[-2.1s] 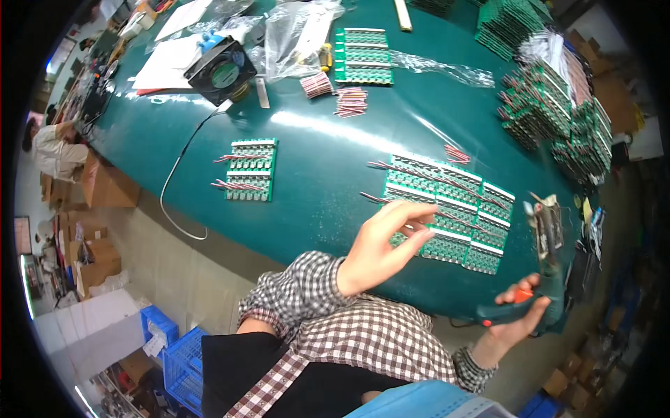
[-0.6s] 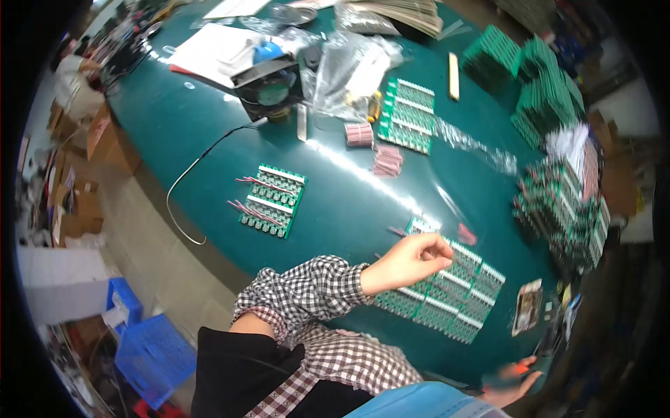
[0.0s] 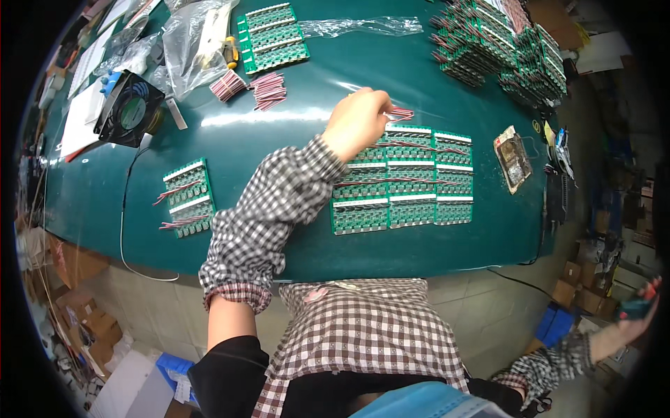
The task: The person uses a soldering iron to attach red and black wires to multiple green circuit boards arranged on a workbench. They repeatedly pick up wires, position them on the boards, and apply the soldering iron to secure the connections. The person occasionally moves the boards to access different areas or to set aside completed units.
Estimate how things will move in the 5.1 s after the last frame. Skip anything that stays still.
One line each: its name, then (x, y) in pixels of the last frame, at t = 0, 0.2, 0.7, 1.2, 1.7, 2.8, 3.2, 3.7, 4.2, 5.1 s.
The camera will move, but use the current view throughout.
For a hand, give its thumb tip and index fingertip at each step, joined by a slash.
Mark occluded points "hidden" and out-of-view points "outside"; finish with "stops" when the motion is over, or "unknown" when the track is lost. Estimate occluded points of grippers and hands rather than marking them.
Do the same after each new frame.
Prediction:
green soldering gun with orange trigger: (639, 307) (602, 263) (565, 248) (470, 197) (440, 220) (434, 221) (427, 224) (457, 245) (473, 231) (438, 266)
short red and white wire: hidden hidden (384, 100) (403, 215) (384, 241) (373, 243) (362, 241) (321, 211) (322, 214) (325, 219)
left hand: (386, 116)/(385, 106) (388, 107)/(384, 104) (377, 95)/(377, 88) (392, 222)/(393, 215) (371, 250)/(373, 245) (374, 247)/(371, 241) (361, 239)/(359, 236) (322, 213)/(322, 210) (329, 219)/(327, 220) (327, 221)/(325, 218)

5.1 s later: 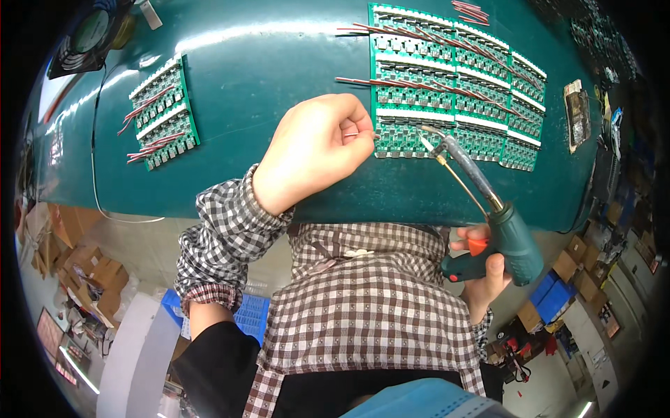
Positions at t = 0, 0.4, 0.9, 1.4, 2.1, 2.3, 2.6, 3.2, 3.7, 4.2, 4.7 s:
green soldering gun with orange trigger: (506, 227) (497, 228) (486, 229) (480, 228) (479, 227) (480, 228) (477, 228) (476, 228) (481, 230) stops
right hand: (496, 257)/(481, 223) (484, 260)/(468, 233) (473, 260)/(460, 237) (457, 267)/(456, 241) (460, 260)/(453, 243) (460, 261)/(453, 244) (457, 260)/(454, 244) (456, 261)/(456, 240) (459, 261)/(458, 242) stops

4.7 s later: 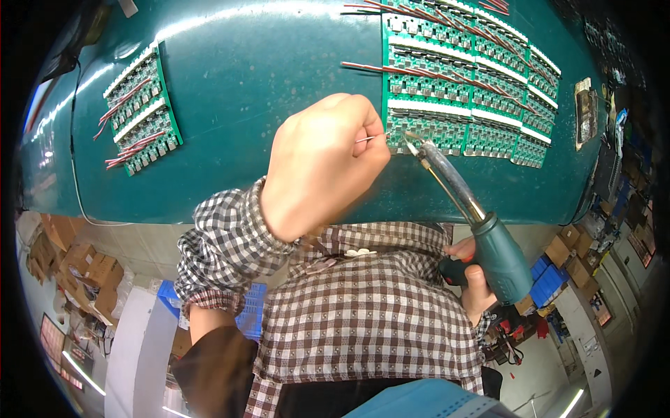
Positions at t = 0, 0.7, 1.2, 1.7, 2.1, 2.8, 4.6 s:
green soldering gun with orange trigger: (492, 234) (486, 234) (485, 234) (485, 233) (484, 233) (500, 234) (524, 232)
left hand: (366, 135)/(366, 131) (371, 139)/(368, 136) (369, 137)/(369, 136) (369, 135)/(367, 133) (369, 136)/(368, 134) (371, 137)/(366, 132) (448, 144)/(455, 148)
right hand: (470, 269)/(464, 248) (459, 275)/(459, 250) (458, 274)/(459, 246) (457, 274)/(458, 248) (463, 268)/(456, 249) (485, 268)/(481, 226) (518, 267)/(497, 223)

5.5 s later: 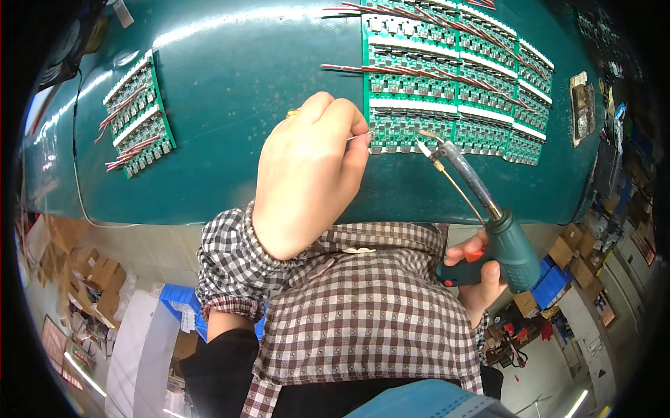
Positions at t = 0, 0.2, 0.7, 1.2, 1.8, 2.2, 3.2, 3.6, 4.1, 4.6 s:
green soldering gun with orange trigger: (506, 232) (500, 232) (488, 232) (486, 232) (481, 230) (481, 230) (477, 230) (475, 230) (476, 232) (479, 234)
right hand: (494, 265)/(481, 225) (487, 267)/(475, 227) (467, 270)/(457, 237) (469, 267)/(465, 225) (465, 265)/(455, 234) (464, 264)/(459, 227) (456, 264)/(449, 232) (456, 263)/(454, 226) stops

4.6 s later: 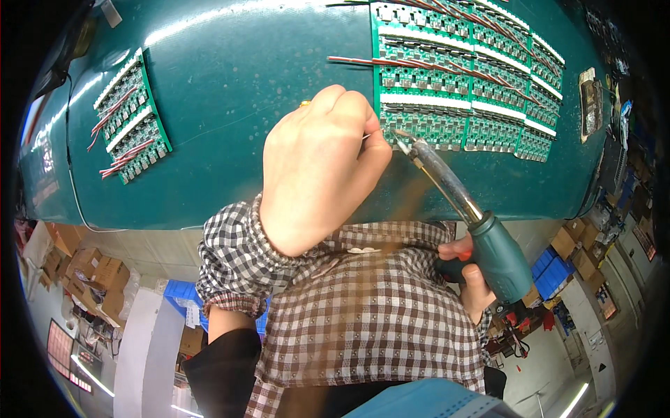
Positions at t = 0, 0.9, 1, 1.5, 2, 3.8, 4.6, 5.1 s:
green soldering gun with orange trigger: (490, 234) (489, 233) (489, 233) (486, 231) (485, 231) hidden (488, 235) (505, 230)
right hand: (469, 268)/(466, 228) (467, 274)/(461, 241) stops

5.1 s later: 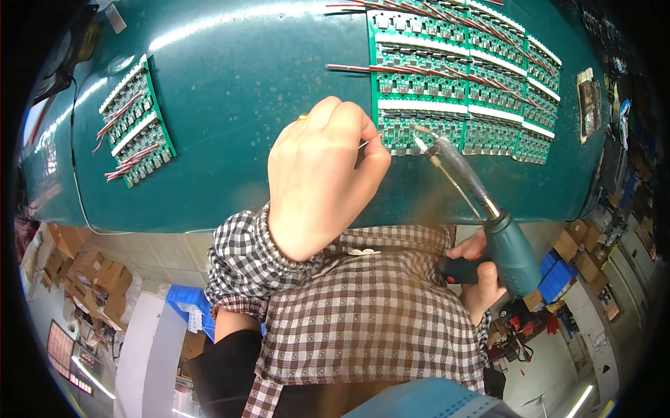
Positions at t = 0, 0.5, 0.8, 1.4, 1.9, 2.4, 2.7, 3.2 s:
green soldering gun with orange trigger: (504, 233) (536, 200) (536, 198) (537, 202) (538, 206) (541, 209) (553, 207) (552, 198)
left hand: (366, 140)/(361, 137) (352, 177)/(377, 146) (348, 174)/(386, 144) (352, 179)/(377, 146) (344, 171)/(378, 145) (349, 174)/(379, 144) (328, 33)/(335, 4) outside
right hand: (483, 271)/(473, 241) (538, 230)/(509, 194) (539, 227)/(510, 192) (539, 231)/(512, 196) (539, 234)/(511, 199) (542, 237)/(516, 202) (552, 234)/(529, 200) (553, 222)/(531, 192)

